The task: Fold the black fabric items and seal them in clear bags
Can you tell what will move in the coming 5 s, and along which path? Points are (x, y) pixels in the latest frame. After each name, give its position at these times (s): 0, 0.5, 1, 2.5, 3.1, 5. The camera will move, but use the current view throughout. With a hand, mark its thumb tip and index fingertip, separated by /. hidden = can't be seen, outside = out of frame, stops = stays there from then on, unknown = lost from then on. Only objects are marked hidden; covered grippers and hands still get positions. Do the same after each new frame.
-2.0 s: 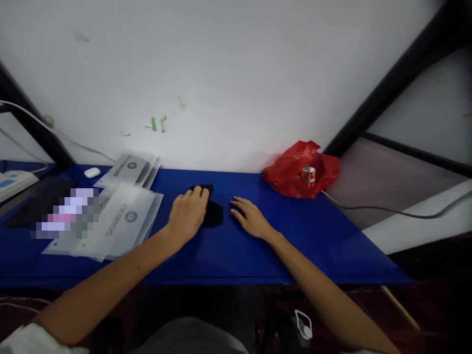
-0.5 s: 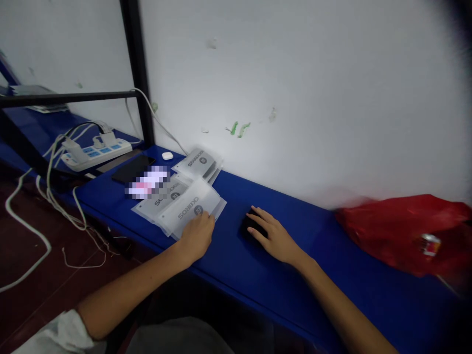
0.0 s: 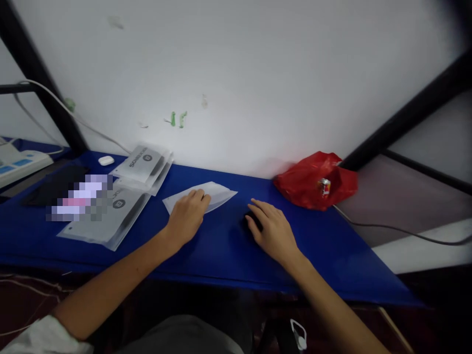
black fabric item: (254, 224) (271, 228) (271, 228) (254, 219) (250, 222) (221, 212)
frosted clear zip bag: (201, 198) (212, 204) (216, 198) (205, 192) (214, 191) (220, 200)
left hand: (198, 205)/(205, 206) (203, 207)/(206, 209) (197, 207)/(203, 207) (189, 199)/(191, 199) (196, 192)/(197, 195) (205, 208)/(215, 206)
right hand: (249, 217)/(246, 206) (230, 221)/(215, 204) (210, 214)/(216, 205) (260, 233)/(250, 216) (269, 232)/(245, 213) (217, 211)/(209, 197)

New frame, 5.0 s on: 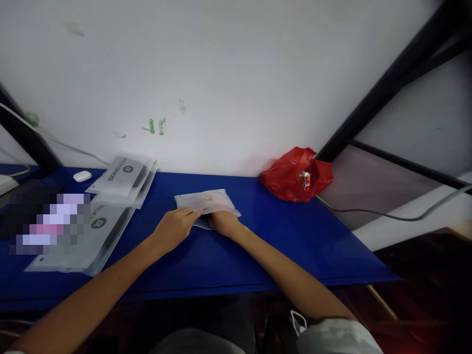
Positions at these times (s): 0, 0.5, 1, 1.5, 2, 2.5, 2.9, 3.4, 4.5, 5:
black fabric item: (210, 216) (206, 215) (205, 212) hidden hidden hidden hidden hidden hidden (192, 212)
frosted clear zip bag: (206, 206) (204, 206) (205, 208) (205, 212) (197, 214) (193, 215) (194, 214) (191, 213) (195, 214) (189, 211)
left hand: (193, 216)/(203, 212) (190, 217)/(200, 213) (185, 227)/(197, 222) (186, 218)/(198, 220) (178, 216)/(181, 216) (183, 221)/(190, 222) (190, 222)/(194, 227) (178, 218)/(185, 225) (181, 220)/(190, 222) (186, 220)/(189, 206)
right hand: (207, 216)/(197, 203) (217, 229)/(209, 216) (218, 239)/(212, 223) (208, 227)/(202, 218) (205, 220)/(200, 220) (196, 226)/(191, 219) (198, 226)/(191, 226) (204, 224)/(197, 225) (205, 222)/(201, 224) (222, 212)/(219, 205)

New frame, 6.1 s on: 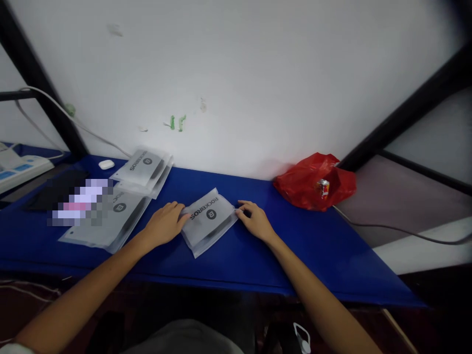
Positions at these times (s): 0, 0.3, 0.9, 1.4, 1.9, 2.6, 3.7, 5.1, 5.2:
black fabric item: (211, 221) (205, 224) (120, 211) (117, 207) (117, 209) (117, 213) stops
frosted clear zip bag: (208, 221) (201, 225) (107, 212) (106, 209) (112, 213) (112, 213) (112, 213) (110, 215) (110, 216)
left hand: (189, 214)/(187, 211) (172, 216)/(175, 218) (67, 219)/(73, 219) (119, 211)/(119, 195) (151, 200)/(148, 184) (210, 211)/(209, 201) (207, 215)/(207, 205) (71, 222)/(82, 218) (71, 223)/(83, 217)
right hand: (237, 211)/(237, 215) (232, 206)/(232, 212) (154, 185)/(154, 190) (144, 185)/(145, 185) (198, 192)/(197, 186) (227, 212)/(226, 201) (227, 209)/(226, 202) (146, 195)/(146, 199) (148, 195)/(147, 199)

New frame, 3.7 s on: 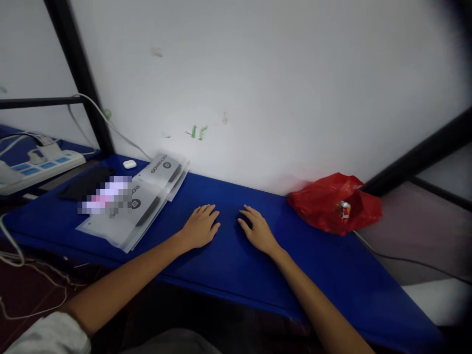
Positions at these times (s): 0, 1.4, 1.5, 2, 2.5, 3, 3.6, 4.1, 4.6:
black fabric item: (136, 209) (137, 209) (137, 211) (201, 226) (210, 218) (211, 209) stops
frosted clear zip bag: (131, 211) (130, 211) (131, 212) (197, 228) (206, 218) (209, 209) (214, 208) stops
left hand: (219, 223)/(219, 213) (98, 213)/(106, 210) (98, 214)/(107, 210) (171, 215)/(178, 215) (215, 237)/(221, 227) (198, 221)/(208, 225) (232, 233)/(230, 232) (210, 220)/(214, 221) (185, 214)/(191, 215)
right hand: (239, 219)/(238, 212) (163, 196)/(162, 200) (164, 196)/(163, 200) (223, 218)/(223, 221) (239, 230)/(231, 220) (239, 231)/(231, 225) (237, 230)/(230, 230) (240, 229)/(234, 232) (248, 228)/(237, 229)

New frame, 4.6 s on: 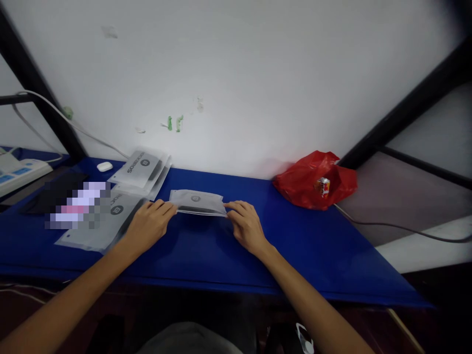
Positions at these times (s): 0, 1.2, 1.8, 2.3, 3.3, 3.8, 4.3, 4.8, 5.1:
black fabric item: (198, 204) (207, 223) (209, 223) (217, 220) (233, 216) stops
frosted clear zip bag: (197, 204) (206, 223) (206, 225) (206, 226) (163, 203) (156, 196) (158, 199) stops
left hand: (168, 212)/(175, 212) (204, 221)/(200, 215) (197, 210)/(200, 212) (191, 209)/(188, 193) (192, 205)/(185, 195) (180, 208)/(189, 197) (206, 213)/(205, 201) (207, 214)/(206, 202) (206, 219)/(206, 208)
right hand: (233, 216)/(223, 220) (228, 218)/(224, 212) (213, 213)/(213, 211) unknown

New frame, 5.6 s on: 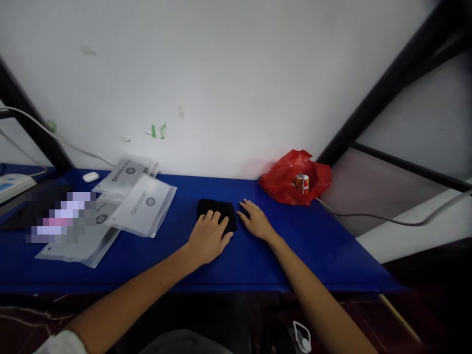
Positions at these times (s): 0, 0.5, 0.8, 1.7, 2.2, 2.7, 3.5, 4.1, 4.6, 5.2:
black fabric item: (217, 214) (207, 215) (229, 233) (205, 218) (208, 217) (210, 218) (208, 244) (212, 204) (209, 218) (210, 219)
left hand: (231, 231)/(227, 220) (217, 229)/(218, 227) (217, 221)/(219, 221) (169, 205)/(170, 203) (189, 221)/(190, 218) (182, 207)/(181, 208) (181, 249)/(184, 243) (189, 209)/(186, 208) (192, 223)/(193, 216) (194, 217)/(189, 202)
right hand: (238, 213)/(238, 203) (238, 213)/(238, 203) (241, 211)/(239, 204) (237, 231)/(233, 225) (238, 216)/(238, 214) (235, 207)/(235, 206) (246, 243)/(250, 247) (226, 213)/(224, 209) (235, 222)/(232, 222) (235, 212)/(236, 202)

